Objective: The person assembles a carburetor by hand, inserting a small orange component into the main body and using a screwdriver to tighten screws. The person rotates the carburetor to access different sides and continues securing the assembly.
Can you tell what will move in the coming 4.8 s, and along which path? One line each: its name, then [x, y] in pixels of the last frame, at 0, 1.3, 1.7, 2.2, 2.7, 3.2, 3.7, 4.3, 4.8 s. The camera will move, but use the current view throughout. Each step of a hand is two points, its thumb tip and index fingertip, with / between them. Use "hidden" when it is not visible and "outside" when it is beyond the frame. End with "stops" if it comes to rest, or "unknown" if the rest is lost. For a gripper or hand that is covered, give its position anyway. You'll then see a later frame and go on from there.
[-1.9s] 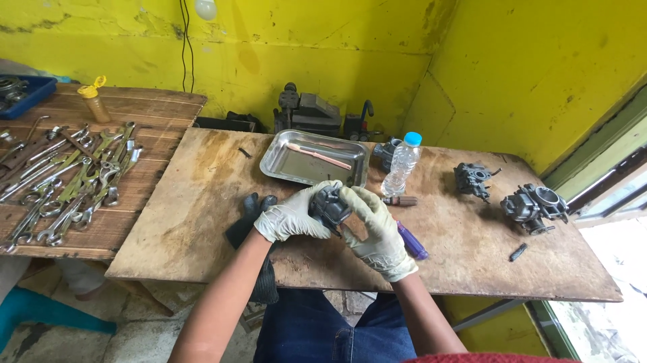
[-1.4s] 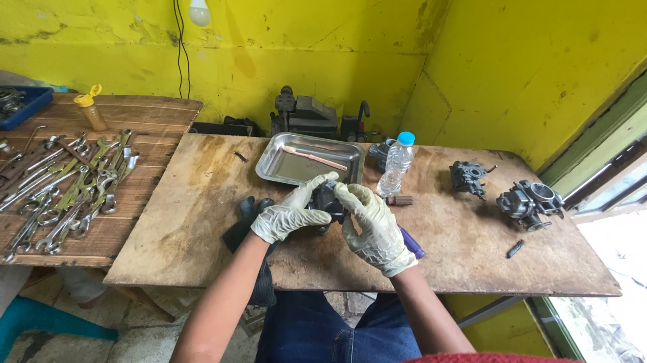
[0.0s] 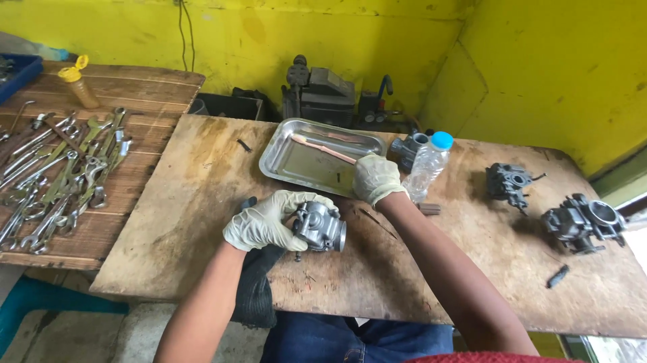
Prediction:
grey metal carburetor: [319, 227] [322, 211] stops
left hand: [314, 250]/[335, 202] [321, 225]/[327, 181] [325, 221]/[329, 184] [327, 220]/[329, 186] [327, 216]/[326, 185] [327, 219]/[327, 186] [326, 221]/[326, 186] [323, 220]/[323, 188] [325, 226]/[325, 192]
right hand: [357, 172]/[367, 171] [352, 204]/[348, 201] [348, 206]/[343, 202] [348, 204]/[342, 200] [345, 215]/[336, 200] [340, 229]/[332, 167] [338, 235]/[334, 186] [340, 235]/[332, 207] [389, 200]/[386, 188]

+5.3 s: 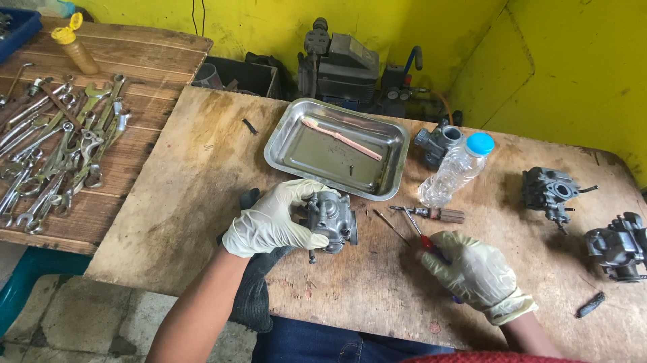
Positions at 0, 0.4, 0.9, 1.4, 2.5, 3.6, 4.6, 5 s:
dark brown-handled screwdriver: [433, 214] [432, 220] [445, 233] [427, 229] [368, 236] [355, 241] [385, 236] [391, 234]
left hand: [328, 243]/[338, 198] [325, 244]/[336, 199] [326, 247]/[337, 202] [334, 247]/[345, 204] [334, 253]/[346, 202] [337, 256]/[350, 202] [339, 256]/[353, 202] [341, 258]/[353, 208]
right hand: [422, 256]/[436, 259] [459, 229]/[451, 207] [459, 247]/[459, 239] [476, 241]/[476, 238] [423, 237]/[422, 231] [400, 241]/[373, 200] [378, 248]/[373, 197] [394, 247]/[379, 194]

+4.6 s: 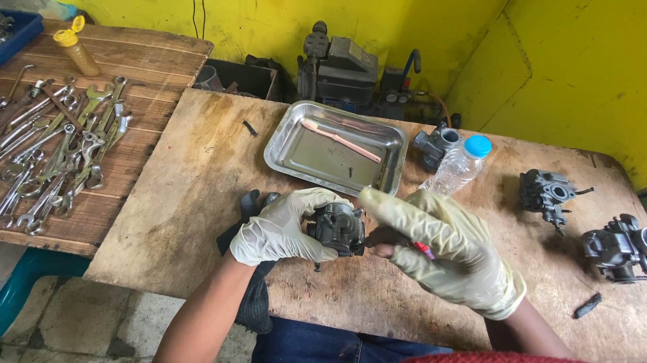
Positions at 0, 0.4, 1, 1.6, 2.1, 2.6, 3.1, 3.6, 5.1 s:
grey metal carburetor: [338, 229] [338, 230] [338, 230] [340, 229] [337, 229] [338, 262] [338, 268] [336, 255] [353, 229]
dark brown-handled screwdriver: [385, 237] [389, 235] [388, 240] [389, 244] [429, 218] [376, 251] [387, 252] stops
left hand: [339, 258]/[352, 204] [340, 260]/[352, 210] [341, 261]/[352, 206] [341, 256]/[353, 208] [339, 256]/[349, 204] [332, 288]/[358, 240] [335, 298]/[366, 245] [332, 289]/[355, 210] [337, 276]/[358, 202]
right hand: [377, 250]/[373, 199] [394, 248]/[378, 196] [382, 258]/[375, 196] [376, 258]/[373, 216] [423, 221]/[432, 199] [389, 273]/[389, 268] [363, 307]/[385, 242] [354, 282]/[348, 242] [371, 251]/[380, 212]

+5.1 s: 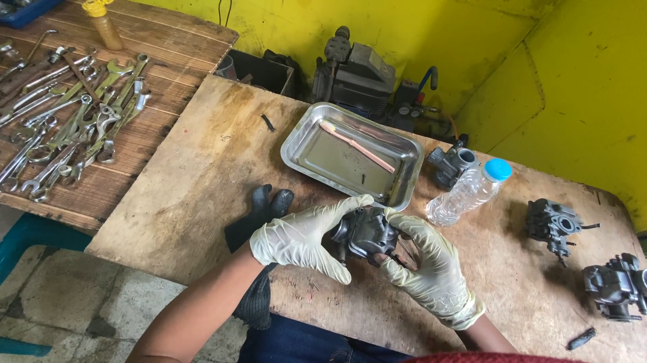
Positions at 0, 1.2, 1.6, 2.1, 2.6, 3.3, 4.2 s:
grey metal carburetor: [366, 233] [348, 254] [348, 259] [350, 258] [351, 253] [354, 254] [346, 248]
small dark screw: [363, 178] [363, 178] [359, 188] [354, 203] [347, 223] hidden hidden
left hand: [348, 277]/[374, 206] [337, 293]/[367, 234] [335, 301]/[357, 245] [342, 295]/[361, 238] [342, 282]/[377, 223] [343, 273]/[371, 218] [340, 279]/[361, 234]
right hand: [380, 256]/[394, 219] [366, 262]/[364, 229] [363, 190]/[376, 185] [367, 180]/[366, 173] [353, 224]/[348, 211] [342, 227]/[332, 223] [403, 276]/[421, 272]

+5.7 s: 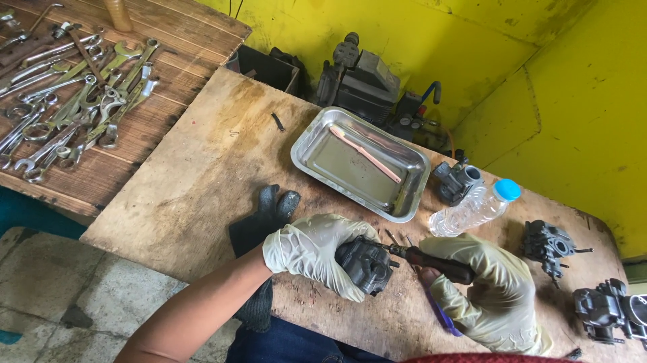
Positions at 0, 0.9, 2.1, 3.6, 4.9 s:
grey metal carburetor: [364, 265] [364, 261] [364, 256] [369, 253] [365, 250]
dark brown-handled screwdriver: [425, 259] [398, 228] [395, 226] [398, 216] [388, 207]
left hand: [355, 298]/[373, 252] [358, 287]/[385, 229] [365, 283]/[339, 261] [374, 293]/[375, 246] [374, 277]/[368, 247]
right hand: [431, 268]/[428, 249] [392, 235]/[392, 198] [392, 239]/[400, 204] [398, 220]/[403, 171] [373, 202]/[389, 157]

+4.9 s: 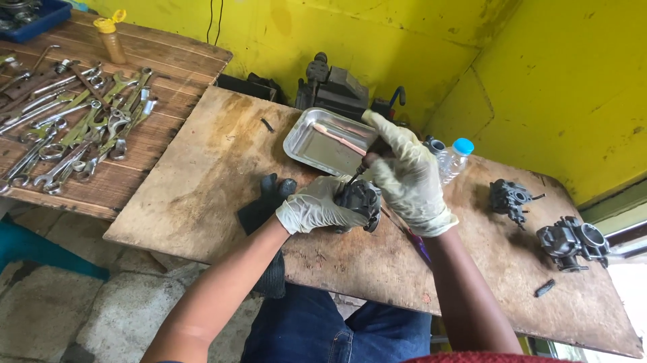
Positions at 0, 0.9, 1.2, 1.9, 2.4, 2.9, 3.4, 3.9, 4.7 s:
right hand: [360, 156]/[366, 116] [352, 158]/[361, 124] [356, 160]/[371, 122] [365, 155]/[371, 116] [360, 156]/[367, 114] [352, 164]/[367, 123] [364, 162]/[377, 123] stops

